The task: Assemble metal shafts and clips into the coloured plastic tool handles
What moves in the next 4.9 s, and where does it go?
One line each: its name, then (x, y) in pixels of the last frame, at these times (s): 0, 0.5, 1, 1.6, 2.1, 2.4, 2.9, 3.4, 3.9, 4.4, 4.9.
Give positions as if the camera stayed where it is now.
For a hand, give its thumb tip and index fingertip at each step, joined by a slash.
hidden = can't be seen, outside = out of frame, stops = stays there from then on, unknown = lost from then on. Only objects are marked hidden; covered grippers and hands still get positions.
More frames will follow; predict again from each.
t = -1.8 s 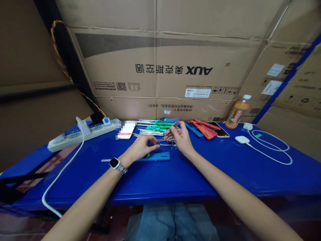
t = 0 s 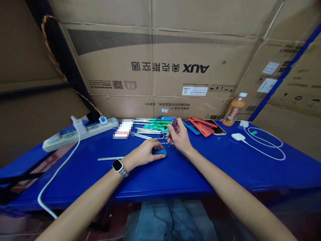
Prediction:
blue plastic handle with metal shaft: (159, 152) (157, 151) (157, 150) (157, 150) (151, 151) stops
screwdriver with clear purple handle: (171, 130) (168, 132) (167, 133) (165, 133) (166, 131) (167, 130) (165, 131) stops
left hand: (166, 156)/(164, 151) (165, 153)/(162, 149) (165, 153)/(162, 149) (165, 153)/(162, 149) (168, 122)/(164, 122) (170, 123)/(166, 123) (170, 125)/(166, 124) (170, 125)/(168, 124) (167, 124)/(169, 122) stops
right hand: (167, 125)/(172, 127) (162, 131)/(167, 131) (160, 132)/(167, 133) (158, 132)/(165, 134) (158, 133)/(159, 129) (158, 133)/(159, 129) (158, 133)/(166, 131) (159, 133)/(167, 133) (161, 133)/(163, 133) (161, 133)/(164, 134) (160, 134)/(164, 136)

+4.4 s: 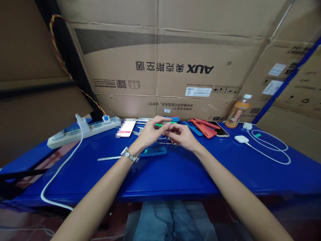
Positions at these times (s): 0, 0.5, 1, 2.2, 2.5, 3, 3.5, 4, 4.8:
blue plastic handle with metal shaft: (153, 151) (153, 151) (153, 151) (159, 150) (159, 150) (159, 150) (156, 150) (149, 135) (167, 120)
screwdriver with clear purple handle: (167, 133) (167, 133) (166, 133) (166, 134) (165, 135) (166, 134) (171, 135) (168, 146) (163, 157)
left hand: (171, 124)/(173, 124) (172, 124)/(174, 123) (170, 125)/(173, 125) (165, 153)/(164, 148) (165, 153)/(164, 148) (165, 153)/(164, 148) (160, 156)/(160, 142) (146, 141)/(150, 134) (162, 122)/(167, 115)
right hand: (164, 133)/(167, 134) (163, 134)/(167, 136) (164, 134)/(167, 134) (163, 127)/(164, 129) (162, 127)/(170, 129) (162, 130)/(163, 129) (166, 125)/(167, 123) (161, 149)/(163, 148) (170, 124)/(168, 116)

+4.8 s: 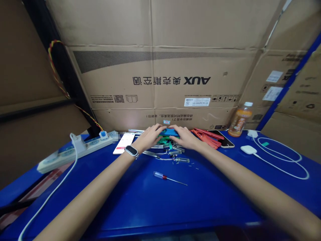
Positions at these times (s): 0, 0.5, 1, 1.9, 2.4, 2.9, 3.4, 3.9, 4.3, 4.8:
blue plastic handle with metal shaft: (167, 133) (162, 127) stops
red plastic handle half with loop: hidden hidden hidden hidden (204, 138) (166, 158) (159, 165) (157, 168) (156, 170) (154, 167)
red plastic handle cover half: hidden hidden hidden hidden (205, 135) (166, 156) (159, 163) (158, 159) (159, 160) (151, 150)
left hand: (161, 136)/(167, 128) (154, 129)/(157, 127) (153, 129)/(157, 127) (191, 137)/(195, 136) (194, 136)/(197, 131) (163, 162)/(164, 154) (158, 167)/(158, 161) (155, 157)/(155, 158) (158, 169)/(159, 156) (147, 154)/(146, 148)
right hand: (170, 137)/(167, 129) (171, 129)/(169, 126) (173, 128)/(171, 124) (203, 144)/(206, 136) (206, 143)/(204, 135) (171, 162)/(167, 154) (165, 166)/(162, 158) (167, 156)/(163, 157) (168, 155)/(164, 153) (161, 170)/(157, 162)

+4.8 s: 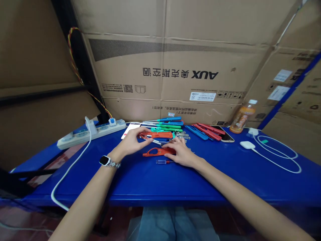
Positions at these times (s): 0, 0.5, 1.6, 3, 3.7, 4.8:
red plastic handle cover half: (157, 135) (172, 131) (167, 133) stops
left hand: (154, 139)/(152, 134) (161, 154)/(159, 148) (161, 143)/(161, 145) (161, 147)/(165, 146) (161, 146)/(165, 146) (166, 147)/(167, 147)
right hand: (165, 155)/(161, 148) (174, 133)/(174, 131) (167, 146)/(168, 147) (172, 145)/(167, 146) (173, 146)/(168, 145) (168, 147)/(167, 148)

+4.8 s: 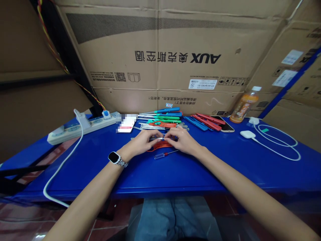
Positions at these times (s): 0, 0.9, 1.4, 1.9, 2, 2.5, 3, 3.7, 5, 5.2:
metal shaft with wired clear cartridge: (161, 139) (161, 136) (160, 137) (160, 137) (160, 137) (161, 134) (162, 134) (155, 137) stops
left hand: (162, 140)/(164, 139) (161, 138)/(166, 135) (161, 138)/(162, 135) (162, 139)/(162, 138) (162, 139)/(162, 137) (160, 136)/(167, 130) (154, 133)/(156, 132) (147, 140)/(147, 140) (153, 142)/(153, 141) (155, 143)/(156, 138)
right hand: (165, 139)/(165, 141) (165, 137)/(163, 138) (163, 138)/(163, 139) (165, 139)/(165, 142) (165, 139)/(165, 141) (169, 138)/(168, 129) (172, 138)/(172, 139) (166, 143)/(167, 145) (160, 142)/(158, 142) (158, 141)/(158, 141)

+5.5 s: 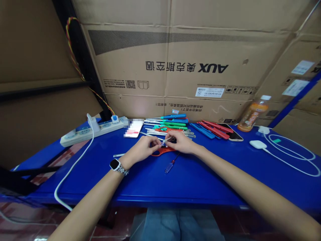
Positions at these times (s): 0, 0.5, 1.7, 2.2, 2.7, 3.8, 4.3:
metal shaft with wired clear cartridge: (162, 143) (161, 145) (162, 146) (162, 146) (163, 147) stops
left hand: (163, 146)/(162, 148) (160, 148)/(160, 152) (159, 154)/(160, 159) (163, 156)/(163, 157) (163, 156)/(162, 157) (164, 155)/(165, 150) (160, 152)/(164, 151)
right hand: (166, 143)/(166, 142) (166, 151)/(166, 150) (169, 153)/(164, 155) (167, 145)/(163, 145) (169, 146)/(169, 146) (169, 150)/(167, 151) (171, 150)/(169, 151)

